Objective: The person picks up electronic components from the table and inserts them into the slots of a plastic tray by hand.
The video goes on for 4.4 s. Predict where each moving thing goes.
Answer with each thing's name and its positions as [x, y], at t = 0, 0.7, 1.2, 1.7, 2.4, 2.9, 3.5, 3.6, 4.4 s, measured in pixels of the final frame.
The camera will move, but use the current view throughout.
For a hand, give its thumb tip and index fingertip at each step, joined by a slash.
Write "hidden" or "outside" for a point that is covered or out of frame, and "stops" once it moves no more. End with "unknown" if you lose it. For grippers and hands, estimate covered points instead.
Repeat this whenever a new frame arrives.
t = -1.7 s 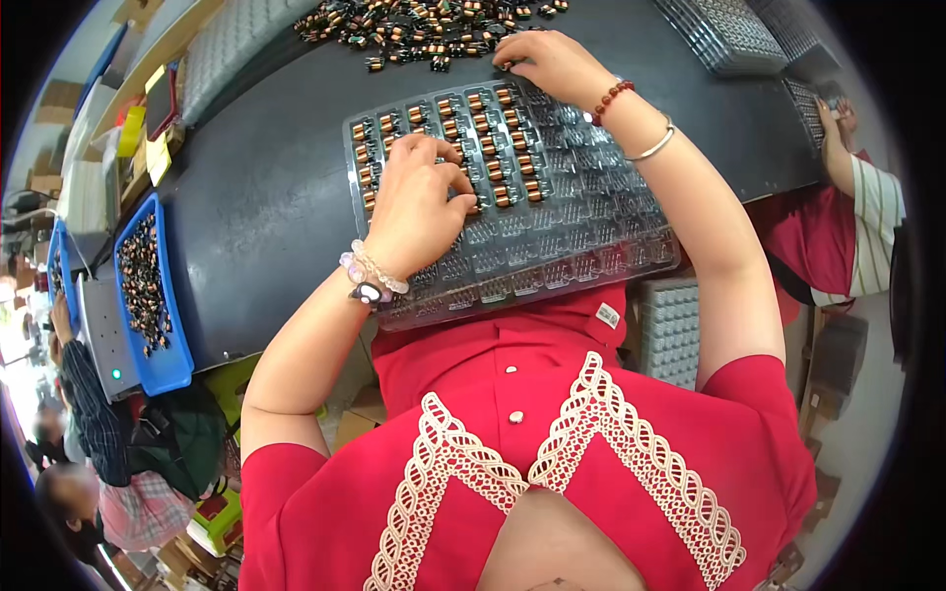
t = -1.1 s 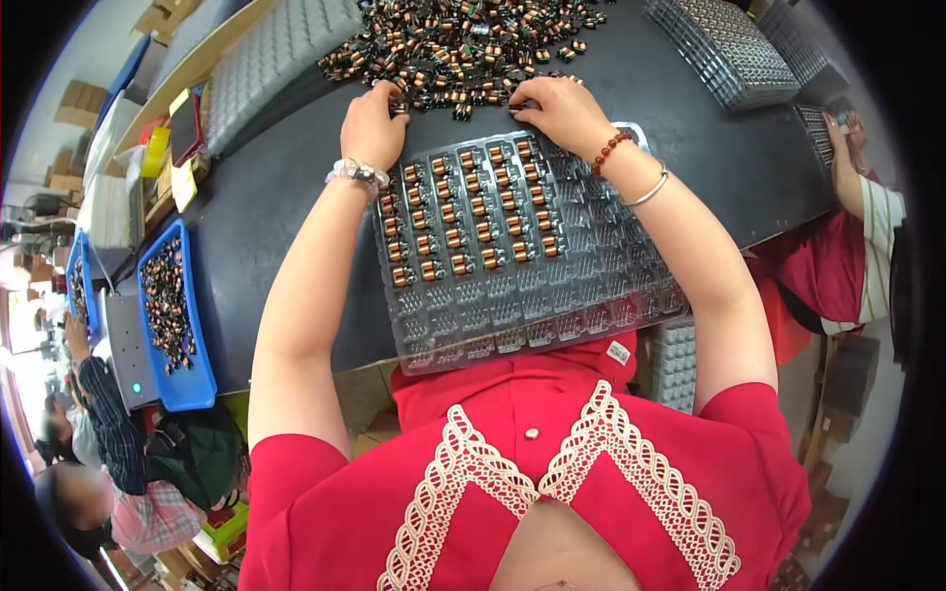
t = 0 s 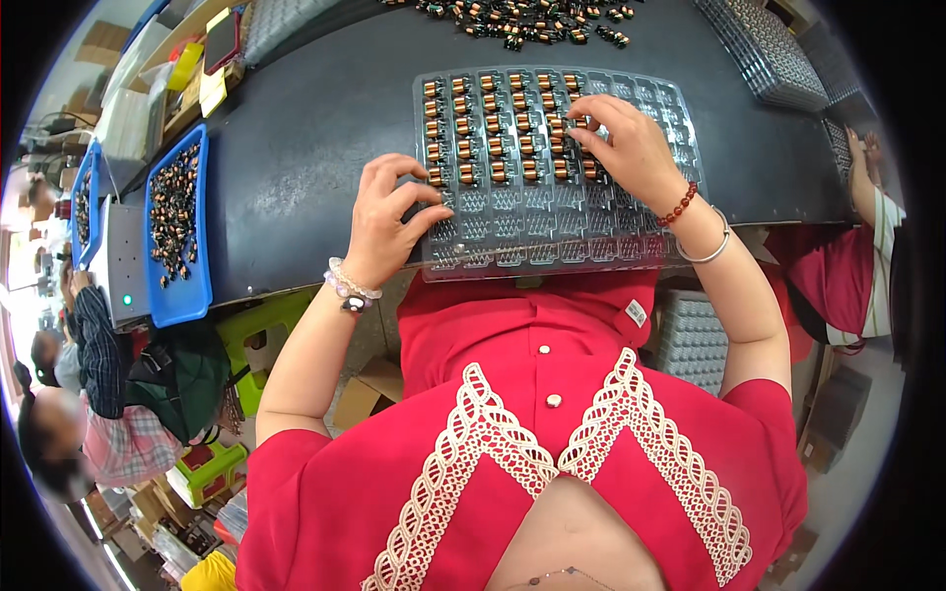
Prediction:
copper coil component: [439, 204] [451, 179] stops
copper coil component: [576, 123] [562, 118] [575, 123] [608, 200] [599, 178] stops
copper coil component: hidden [437, 20] [449, 42] [482, 88] [487, 93] [490, 118] [474, 204] [475, 204] [476, 165]
copper coil component: hidden hidden hidden hidden hidden [619, 57] [575, 141] [575, 140] [571, 110]
left hand: [444, 211]/[433, 196] [440, 20]/[438, 11] [443, 48]/[440, 41] [473, 93]/[474, 84] [479, 105]/[481, 92] [481, 125]/[483, 110] [464, 216]/[466, 194] [465, 219]/[469, 194] [464, 42]/[460, 30]
right hand: [577, 128]/[578, 114] [574, 144]/[574, 131] [579, 140]/[584, 131] [604, 213]/[598, 199] [629, 100]/[627, 87] [627, 68]/[614, 48] [586, 145]/[578, 126] [586, 144]/[579, 126] [575, 122]/[576, 106]

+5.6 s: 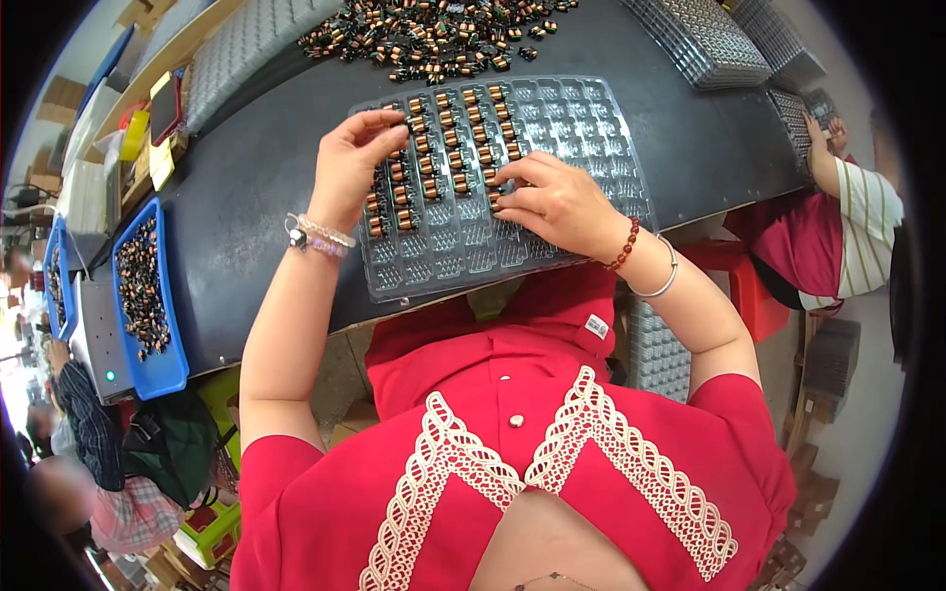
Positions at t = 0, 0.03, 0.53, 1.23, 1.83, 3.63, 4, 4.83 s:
copper coil component: [405, 123] [405, 127] [406, 154] [442, 214] stops
copper coil component: hidden hidden [532, 51] [493, 165] [469, 192] [467, 211] stops
left hand: [402, 129]/[400, 114] [402, 134]/[400, 119] [406, 168]/[402, 152] [440, 223]/[439, 209] [431, 216]/[429, 205] [413, 166]/[414, 157] [381, 175]/[381, 161] [359, 61]/[350, 47]
right hand: [508, 205]/[509, 197] [509, 199]/[511, 191] [537, 52]/[526, 36] [497, 174]/[496, 160] [487, 201]/[485, 190] unknown

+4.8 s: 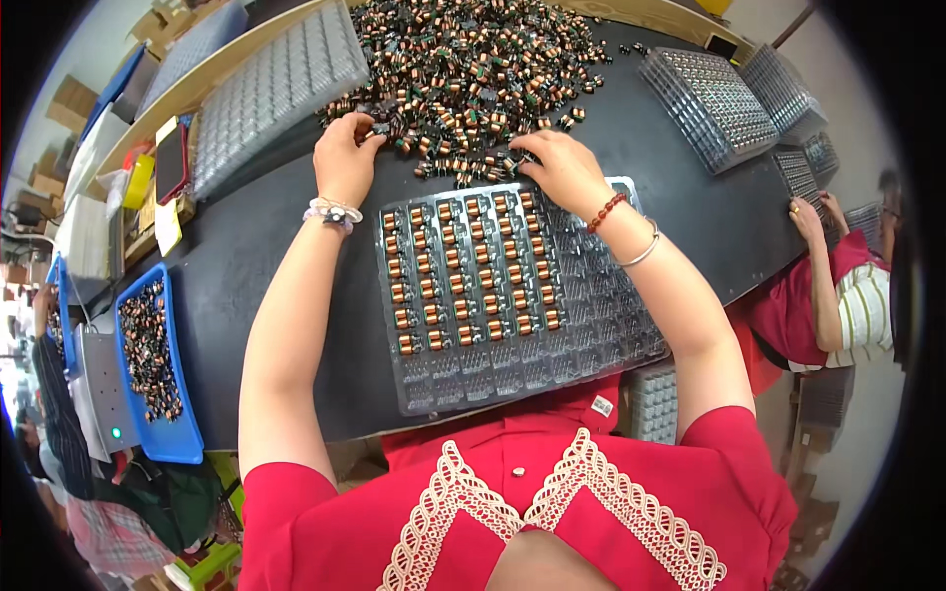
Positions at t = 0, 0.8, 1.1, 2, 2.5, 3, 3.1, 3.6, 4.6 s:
copper coil component: [375, 130] [465, 357] [471, 356] stops
copper coil component: [519, 155] [547, 177] [521, 197] [525, 210] [497, 243] [494, 264] [490, 268] [508, 259] [504, 264]
copper coil component: hidden hidden hidden [468, 264] [437, 368] stops
copper coil component: hidden hidden hidden hidden hidden [377, 164] [381, 157] [385, 260] [412, 372]
left hand: [378, 137]/[369, 119] [459, 341]/[450, 330] [461, 338]/[455, 327] [456, 256]/[455, 242] [429, 344]/[428, 336] [375, 166]/[367, 154] [381, 159]/[373, 144] [376, 261]/[377, 240] [330, 168]/[324, 152]
right hand: [524, 164]/[519, 144] [533, 175]/[536, 154] [516, 199]/[510, 174] [521, 208]/[510, 187] [502, 241]/[492, 221] [503, 270]/[495, 250] [504, 273]/[490, 254] [505, 258]/[498, 234] [510, 266]/[505, 245]

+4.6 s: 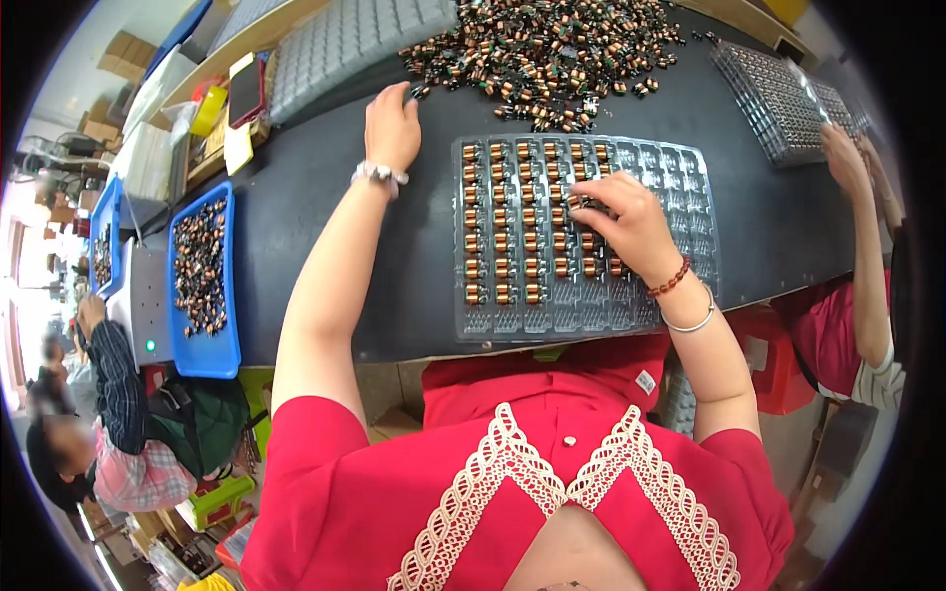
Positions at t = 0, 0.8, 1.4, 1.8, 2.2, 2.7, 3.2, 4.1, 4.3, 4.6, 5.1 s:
copper coil component: [578, 202] [621, 289] stops
copper coil component: [415, 93] [481, 179] [509, 207] [513, 205] [571, 290] stops
copper coil component: hidden hidden [595, 106] [596, 105] [606, 228] [607, 239] [590, 283] stops
copper coil component: hidden hidden hidden hidden hidden hidden hidden hidden hidden [548, 103] [526, 110]
left hand: [415, 102]/[409, 87] [473, 179]/[472, 163] [501, 216]/[498, 200] [508, 214]/[504, 199] [560, 289]/[562, 280] [554, 284]/[553, 279] [553, 288]/[556, 280] [550, 121]/[535, 109] [551, 118]/[537, 103] [544, 115]/[538, 97] [518, 114]/[520, 110]
right hand: [582, 209]/[580, 187] [622, 290]/[625, 278] [611, 139]/[608, 126] [603, 113]/[603, 99] [607, 227]/[608, 217] [607, 246]/[610, 237] [593, 291]/[592, 278] [589, 284]/[597, 280] [591, 279]/[598, 276] [594, 266]/[600, 261] [595, 102]/[605, 95]

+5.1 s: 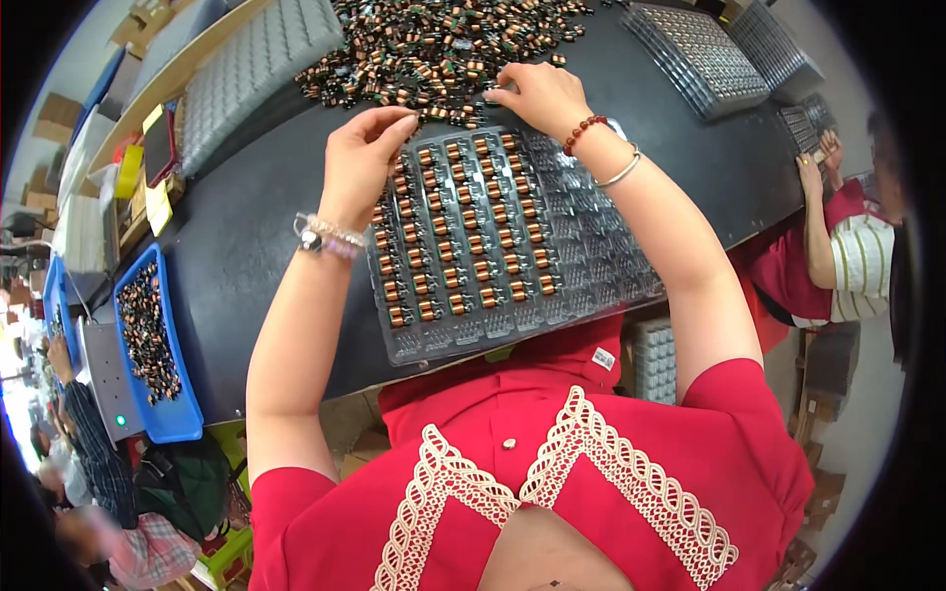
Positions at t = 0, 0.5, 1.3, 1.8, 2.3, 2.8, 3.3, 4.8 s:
copper coil component: [414, 118] [370, 236] [400, 340] stops
copper coil component: [489, 95] [502, 94] [537, 226] [565, 263] [550, 307] stops
copper coil component: hidden hidden hidden [388, 108] [418, 160] [404, 175] [417, 180] [432, 333]
left hand: [409, 123]/[412, 118] [365, 241]/[362, 219] [375, 286]/[374, 277] [399, 116]/[385, 99] [391, 147]/[403, 141] [385, 152]/[389, 153] [410, 182]/[408, 172] [421, 323]/[418, 318]
right hand: [493, 90]/[504, 80] [511, 101]/[494, 81] [547, 230]/[546, 215] [572, 270]/[568, 251] [553, 305]/[548, 291] [555, 314]/[550, 298] [505, 71]/[514, 26] [502, 203]/[485, 185]

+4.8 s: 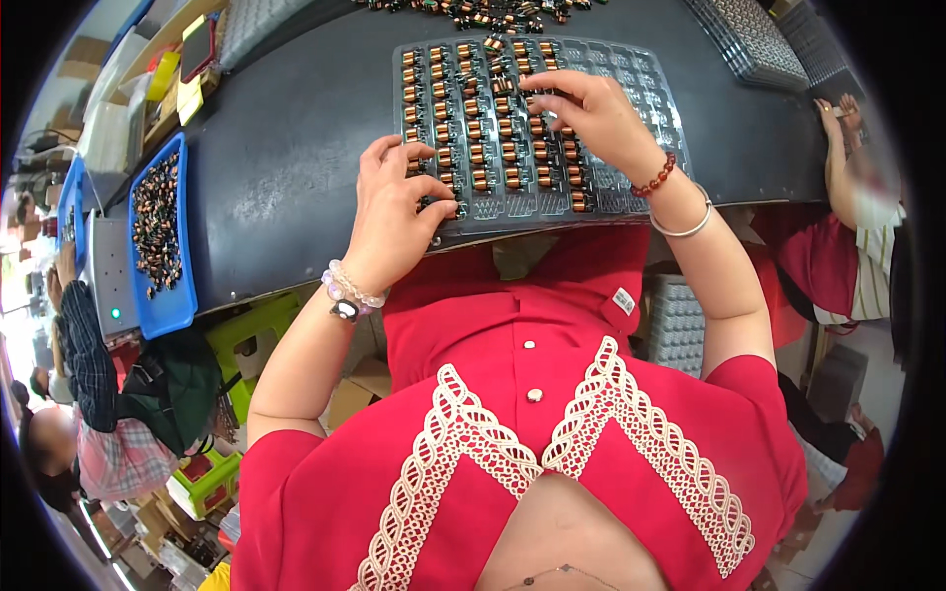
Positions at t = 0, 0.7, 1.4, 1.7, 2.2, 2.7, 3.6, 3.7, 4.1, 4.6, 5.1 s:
copper coil component: [526, 92] [528, 83] [533, 95] [532, 88] [535, 113] [540, 128] [547, 127] [547, 129] [546, 150] [547, 186] [547, 201]
copper coil component: [467, 77] [467, 77] [467, 77] [467, 77] [473, 67] [485, 201] stops
copper coil component: [501, 84] [501, 84] [501, 84] [501, 84] [501, 84] [501, 84] [503, 80] [503, 78] [494, 70] [500, 121] [483, 129]
left hand: [443, 208]/[441, 202] [440, 204]/[435, 197] [448, 190]/[439, 184] [451, 106]/[449, 87] [467, 82]/[474, 66] [479, 207]/[479, 193] [498, 93]/[496, 73] [498, 92]/[496, 70] [490, 76]/[486, 57] [497, 131]/[497, 102] [480, 141]/[483, 115]
right hand: [540, 103]/[524, 86] [551, 91]/[532, 80] [547, 98]/[530, 89] [549, 96]/[529, 78] [561, 139]/[538, 117] [567, 155]/[541, 134] [553, 160]/[550, 141] [553, 159]/[550, 141] [561, 165]/[555, 151] [561, 197]/[556, 180] [557, 210]/[551, 190]

